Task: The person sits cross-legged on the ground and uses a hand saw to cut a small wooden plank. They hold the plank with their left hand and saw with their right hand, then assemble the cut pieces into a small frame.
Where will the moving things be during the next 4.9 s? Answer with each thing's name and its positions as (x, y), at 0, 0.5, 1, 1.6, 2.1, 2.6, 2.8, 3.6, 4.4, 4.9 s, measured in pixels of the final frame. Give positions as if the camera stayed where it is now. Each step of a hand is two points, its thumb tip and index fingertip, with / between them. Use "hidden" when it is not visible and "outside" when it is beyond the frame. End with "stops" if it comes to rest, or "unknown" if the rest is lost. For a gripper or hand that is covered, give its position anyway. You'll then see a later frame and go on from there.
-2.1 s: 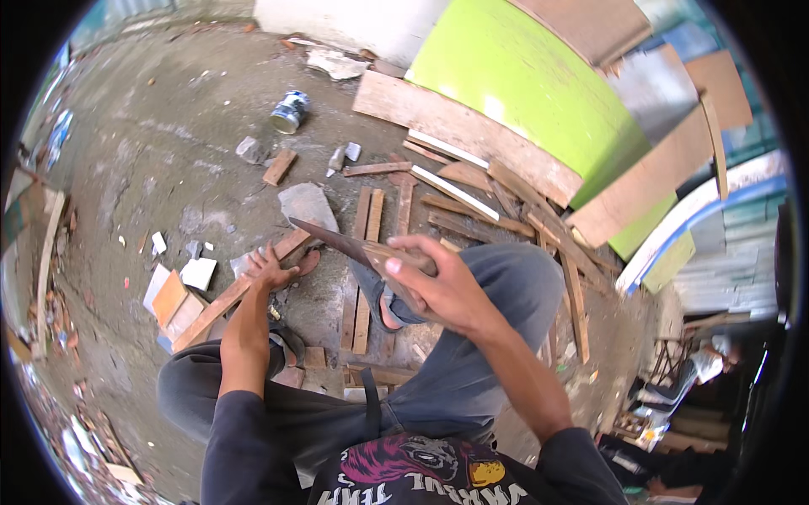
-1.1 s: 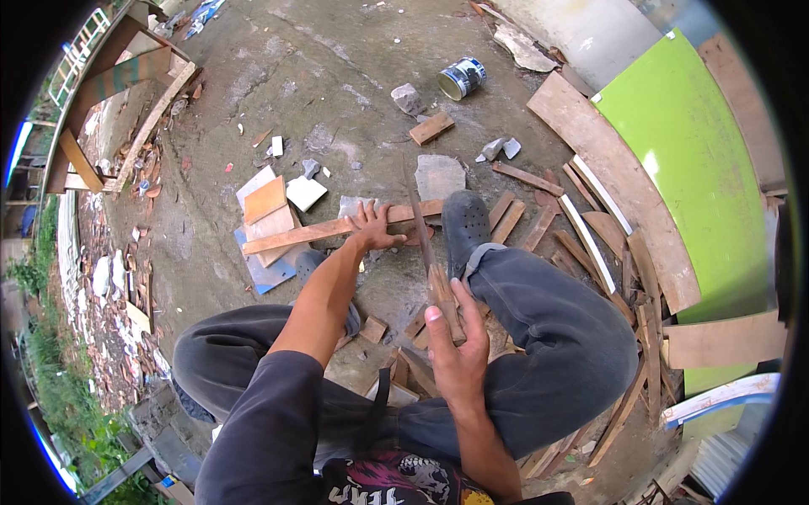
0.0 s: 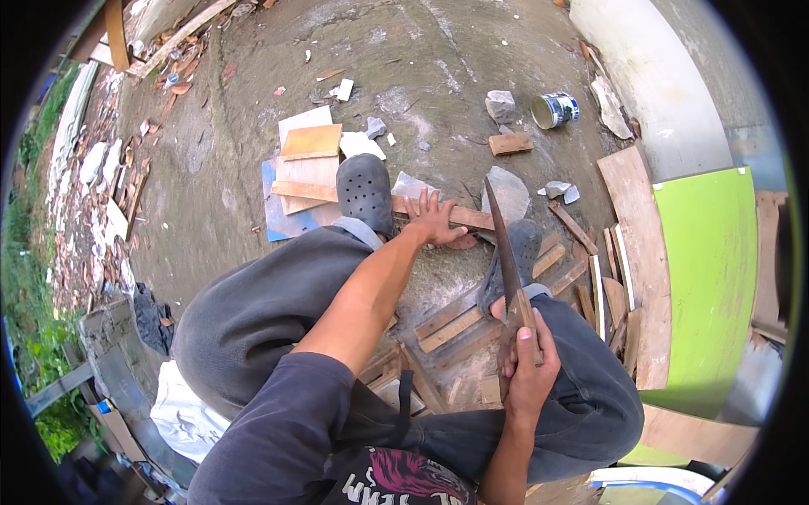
hand saw with wooden handle: (509, 271) (526, 274) (503, 277) (488, 271) (485, 271) (484, 277) (485, 286) (485, 284) (484, 273) (479, 249)
left hand: (466, 234)/(450, 202) (461, 223)/(448, 199) (456, 210)/(446, 202) (458, 210)/(449, 210) stops
right hand: (524, 328)/(529, 310) (536, 317)/(539, 301) (501, 314)/(514, 299) (487, 316)/(496, 300) (483, 318)/(493, 303) (474, 323)/(489, 305) (475, 337)/(490, 316) (480, 327)/(488, 311) (478, 313)/(489, 298) (472, 282)/(484, 270)

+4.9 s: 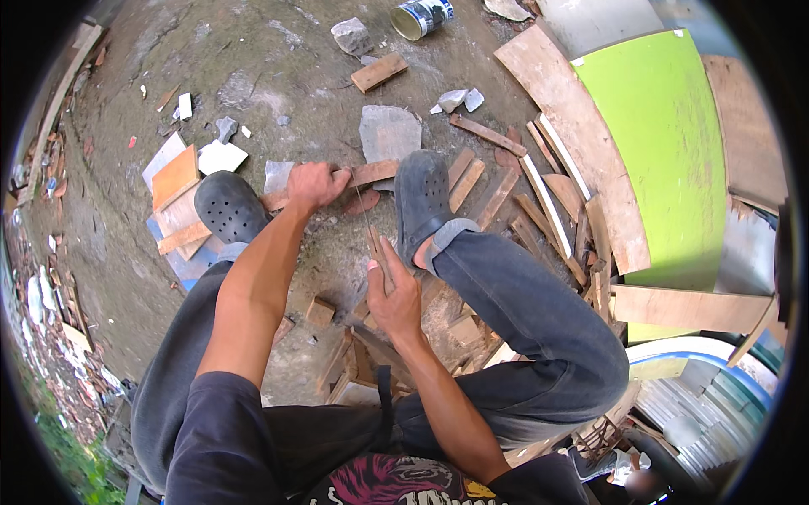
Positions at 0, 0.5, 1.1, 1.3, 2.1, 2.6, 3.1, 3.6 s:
hand saw with wooden handle: (368, 221) (366, 216) (372, 221) (381, 254) (367, 249) (381, 247) (377, 250) (374, 241)
left hand: (347, 173)/(335, 177) (341, 173)/(331, 171) (336, 172)/(324, 173) (335, 173)/(324, 174) (338, 171)/(328, 172) (329, 199)/(321, 173) stops
right hand: (373, 264)/(385, 240) (368, 265)/(382, 237) (376, 276)/(386, 249) (380, 303)/(395, 271) (368, 307)/(384, 274) (400, 296)/(406, 267) (399, 305)/(406, 274) (393, 291)/(401, 262)

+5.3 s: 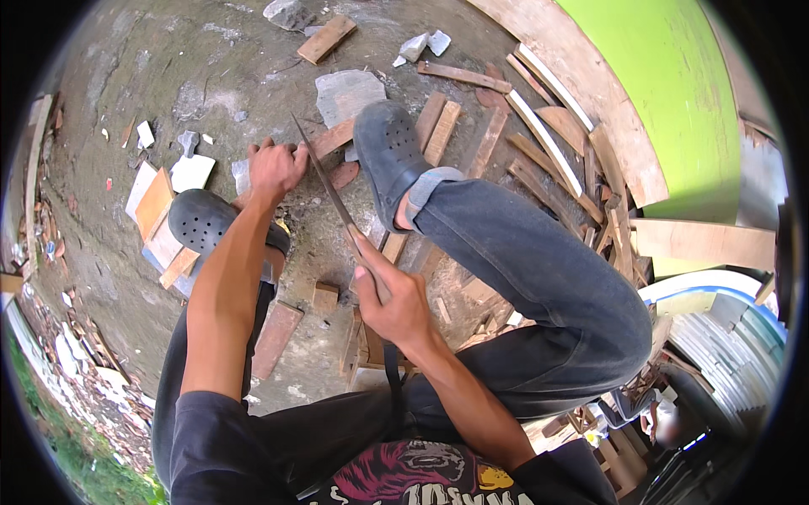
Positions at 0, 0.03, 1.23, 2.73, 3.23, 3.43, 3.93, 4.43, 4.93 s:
hand saw with wooden handle: (344, 212) (338, 205) (341, 215) (316, 144) (317, 135) (325, 185) (343, 183) (357, 207) (345, 194)
left hand: (304, 145)/(292, 154) (303, 146)/(292, 154) (299, 143)/(287, 150) (307, 187)/(279, 146) unknown
right hand: (355, 254)/(357, 216) (352, 248)/(353, 212) (353, 253)/(354, 210) (341, 175)/(348, 158) (344, 179)/(349, 164) (358, 227)/(359, 202) (380, 237)/(382, 214) (389, 262)/(393, 236) (367, 232)/(372, 211)

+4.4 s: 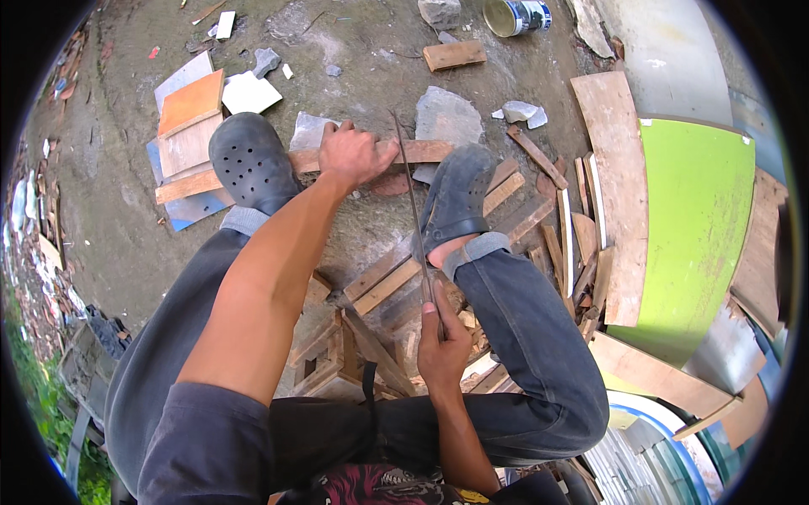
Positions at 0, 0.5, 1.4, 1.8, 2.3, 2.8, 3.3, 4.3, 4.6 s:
hand saw with wooden handle: (418, 237) (413, 220) (410, 149) (408, 158) (409, 159) (411, 233) (413, 232) (420, 223) (410, 212)
left hand: (392, 144)/(370, 146) (393, 143)/(371, 145) (392, 137)/(371, 148) (388, 137)/(369, 150) (384, 138)/(365, 153) (383, 136)/(365, 149) (385, 136)/(367, 150) (370, 135)/(354, 132) (380, 157)/(367, 132)
right hand: (427, 303)/(437, 280) (420, 267)/(427, 247) (417, 205)/(426, 185) (414, 230)/(424, 209) (414, 233)/(420, 214) (416, 288)/(426, 266) (422, 294)/(430, 272) (427, 276)/(428, 266) (420, 262)/(425, 249)

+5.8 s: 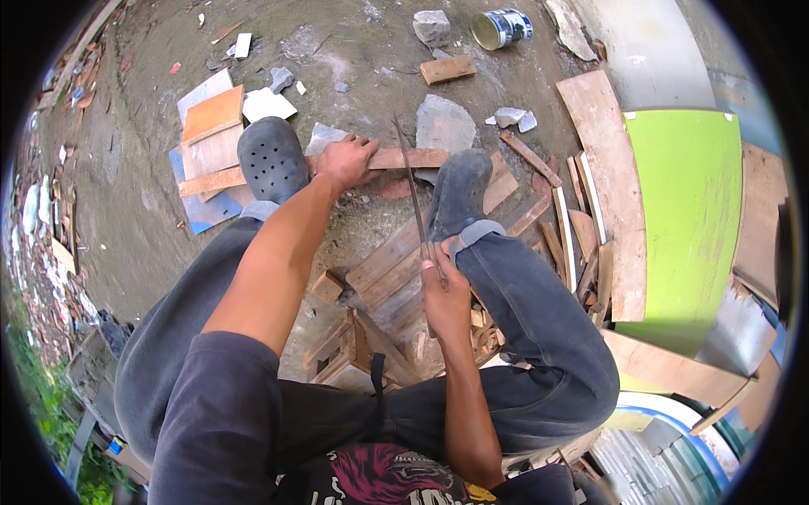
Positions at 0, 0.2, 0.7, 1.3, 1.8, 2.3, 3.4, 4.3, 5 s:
hand saw with wooden handle: (418, 217) (421, 225) (423, 215) (418, 194) (419, 182) (413, 191) (418, 164) (413, 169) (412, 192)
right hand: (426, 264)/(435, 246) (424, 276)/(438, 248) (430, 265)/(440, 240) (416, 244)/(427, 221) (425, 231)/(433, 211) (420, 247)/(431, 226) (423, 228)/(436, 208) (418, 226)/(429, 204) (421, 242)/(432, 220)

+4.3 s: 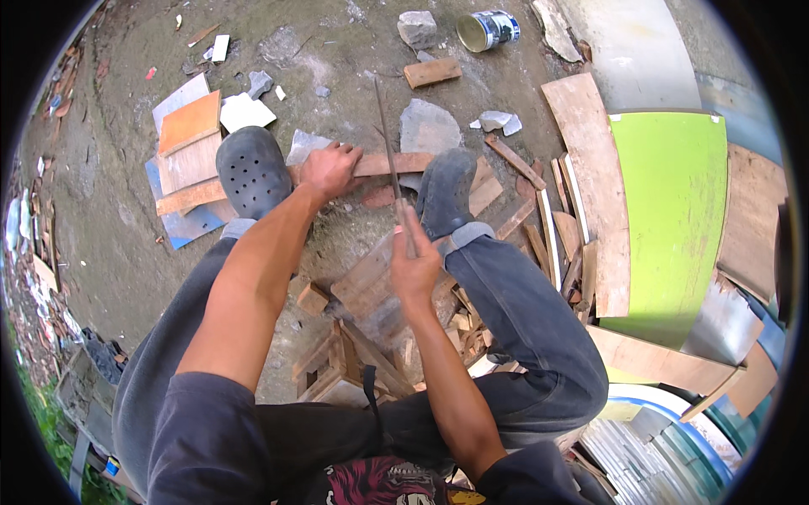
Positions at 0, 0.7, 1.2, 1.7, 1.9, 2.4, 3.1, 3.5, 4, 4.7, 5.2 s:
hand saw with wooden handle: (394, 179) (394, 204) (398, 174) (391, 197) (399, 238) (396, 215) (399, 207) (392, 188) (378, 171) (384, 167) (390, 177)
left hand: (356, 180)/(350, 159) (355, 179)/(348, 158) (358, 178)/(352, 157) (351, 180)/(346, 158) (350, 180)/(343, 160) (353, 177)/(347, 157) (374, 203)/(394, 220) (384, 268)/(373, 265) (314, 288)/(279, 257) (337, 233)/(321, 215) (341, 194)/(326, 161)
right hand: (401, 238)/(411, 214) (406, 256)/(415, 231) (401, 238)/(415, 218) (401, 258)/(411, 234) (402, 276)/(410, 254) (401, 273)/(411, 248) (409, 227)/(395, 224) (403, 202)/(398, 215) (383, 176)/(378, 190) (385, 181)/(380, 183) (389, 193)/(382, 194)

